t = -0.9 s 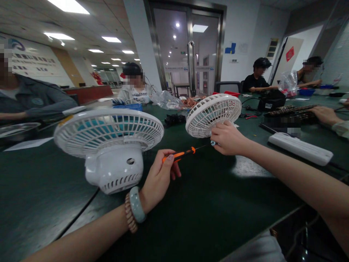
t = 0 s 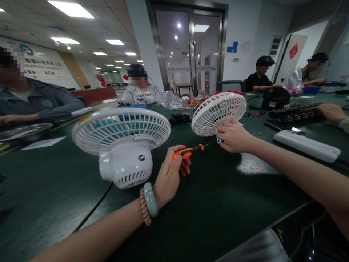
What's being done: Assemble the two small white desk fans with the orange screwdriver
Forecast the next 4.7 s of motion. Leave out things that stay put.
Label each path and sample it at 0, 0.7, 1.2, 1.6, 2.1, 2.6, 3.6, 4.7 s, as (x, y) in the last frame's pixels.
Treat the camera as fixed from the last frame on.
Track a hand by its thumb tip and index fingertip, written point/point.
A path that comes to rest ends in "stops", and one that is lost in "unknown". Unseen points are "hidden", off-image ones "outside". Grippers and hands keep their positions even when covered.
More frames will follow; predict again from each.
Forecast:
left hand: (180, 155)/(184, 149) (179, 155)/(175, 141) (180, 151)/(184, 145) (180, 153)/(182, 145) (180, 164)/(180, 143) stops

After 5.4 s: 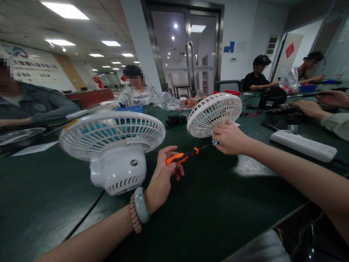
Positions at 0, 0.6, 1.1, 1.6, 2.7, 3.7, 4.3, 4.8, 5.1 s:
left hand: (174, 164)/(176, 149) (174, 157)/(177, 152) (175, 157)/(180, 155) (174, 156)/(180, 155) (172, 156)/(177, 151) (175, 158)/(180, 153) (175, 157)/(180, 153) (175, 157)/(180, 154) (175, 160)/(181, 156)

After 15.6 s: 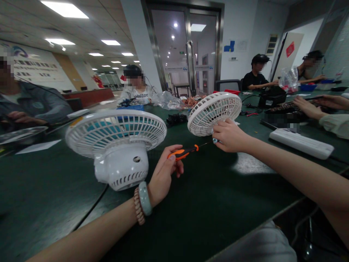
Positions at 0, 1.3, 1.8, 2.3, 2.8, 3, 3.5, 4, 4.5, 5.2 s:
left hand: (175, 155)/(181, 148) (177, 152)/(183, 150) (177, 152)/(186, 153) (189, 163)/(184, 150) (176, 157)/(179, 147) (175, 154)/(179, 148) (175, 153)/(180, 150) (175, 151)/(181, 144) (179, 155)/(187, 153) (172, 155)/(182, 147)

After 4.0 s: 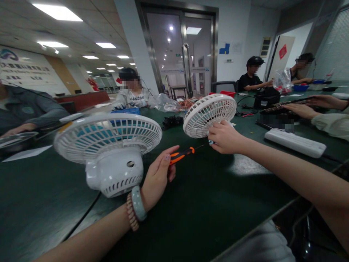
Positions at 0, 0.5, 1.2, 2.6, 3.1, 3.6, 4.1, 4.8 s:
left hand: (171, 155)/(176, 148) (174, 159)/(183, 156) (168, 159)/(178, 151) (172, 160)/(175, 159) (171, 156)/(176, 155) (175, 161)/(182, 157) (171, 162)/(178, 153) (171, 158)/(177, 152)

